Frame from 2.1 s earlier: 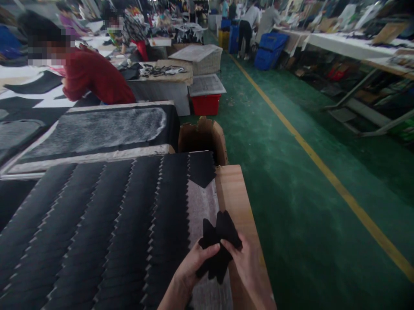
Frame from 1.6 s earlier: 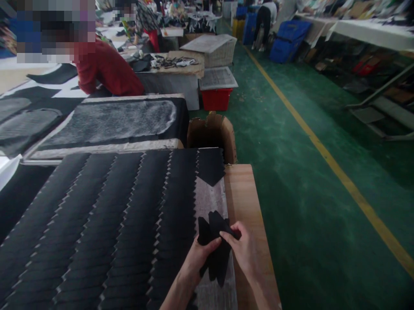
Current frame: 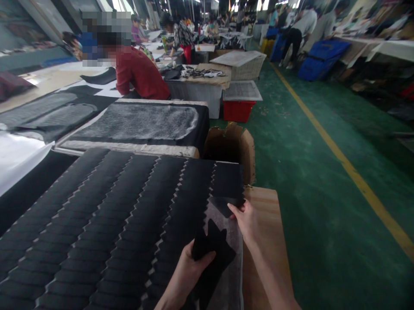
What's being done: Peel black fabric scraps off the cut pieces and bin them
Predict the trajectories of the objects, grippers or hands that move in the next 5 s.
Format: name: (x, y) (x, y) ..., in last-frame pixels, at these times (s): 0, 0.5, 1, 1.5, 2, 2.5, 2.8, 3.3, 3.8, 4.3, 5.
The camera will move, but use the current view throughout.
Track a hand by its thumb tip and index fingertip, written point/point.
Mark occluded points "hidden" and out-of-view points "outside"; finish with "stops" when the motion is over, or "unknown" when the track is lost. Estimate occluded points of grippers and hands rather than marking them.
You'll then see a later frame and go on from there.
bunch of black fabric pieces: (212, 257) (214, 241) (214, 229) (213, 229) (214, 230) (214, 253) (209, 254) (187, 245) (206, 252) (214, 248) (215, 238)
pointed black fabric piece: hidden hidden hidden hidden hidden hidden (227, 237) (225, 218) (226, 212) stops
left hand: (216, 253)/(213, 241) (220, 235)/(217, 214) (218, 226)/(220, 212) (217, 224)/(217, 207) (218, 222)/(215, 204) (221, 246)/(216, 234) (215, 248)/(210, 234) (194, 235)/(189, 230) (206, 247)/(203, 232) (214, 241)/(213, 225) (214, 232)/(216, 216)

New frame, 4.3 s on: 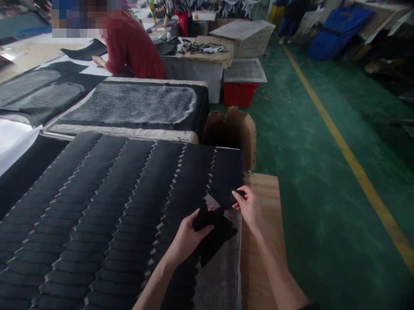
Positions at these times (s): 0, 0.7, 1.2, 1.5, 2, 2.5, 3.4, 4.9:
bunch of black fabric pieces: (214, 231) (215, 221) (216, 219) (214, 216) (207, 222) (204, 235) (208, 239) (213, 227)
pointed black fabric piece: hidden hidden hidden hidden hidden hidden (223, 229) (224, 205)
left hand: (214, 225)/(213, 209) (215, 216)/(216, 202) (214, 213)/(215, 199) (214, 209)/(210, 192) (209, 215)/(206, 207) (207, 229)/(204, 217) (212, 234)/(210, 229) (215, 222)/(212, 200)
right hand: (233, 190)/(236, 192) (235, 192)/(239, 196) (235, 192)/(242, 192) (235, 192)/(244, 192) (231, 210)/(236, 204) (230, 219)/(233, 223) (224, 229)/(221, 228) (227, 198)/(231, 200)

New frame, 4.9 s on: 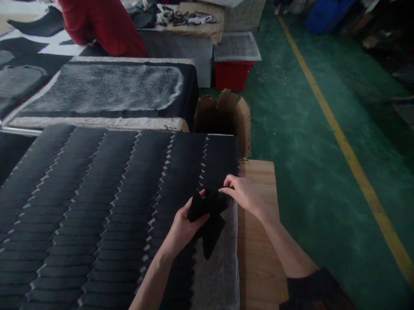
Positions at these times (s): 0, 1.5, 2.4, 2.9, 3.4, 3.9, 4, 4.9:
bunch of black fabric pieces: (207, 220) (197, 233) (182, 240) (201, 240) (200, 234) (202, 228) (201, 227) (193, 229)
pointed black fabric piece: hidden hidden (230, 238) (224, 221) (219, 205) (220, 205) (220, 206) (219, 201)
left hand: (209, 214)/(205, 191) (204, 227)/(202, 215) (189, 233)/(192, 230) (209, 237)/(208, 226) (205, 232)/(203, 216) (208, 224)/(204, 203) (207, 224)/(203, 203) (202, 221)/(199, 210)
right hand: (221, 188)/(225, 189) (213, 229)/(225, 236) (236, 237)/(239, 233) (224, 218)/(225, 219) (223, 198)/(225, 199) (226, 198)/(228, 200) (229, 198)/(231, 202) (237, 204)/(240, 201)

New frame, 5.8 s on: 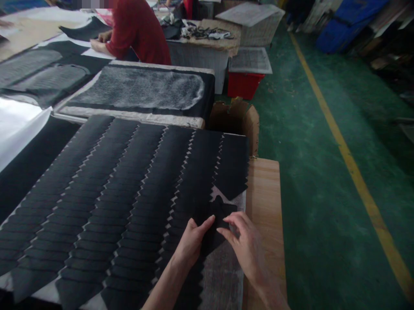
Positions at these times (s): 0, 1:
bunch of black fabric pieces: (206, 222) (186, 221)
pointed black fabric piece: (225, 215) (232, 197)
left hand: (215, 217)/(217, 215) (194, 211)/(191, 205)
right hand: (220, 228)/(224, 223) (244, 193)/(247, 197)

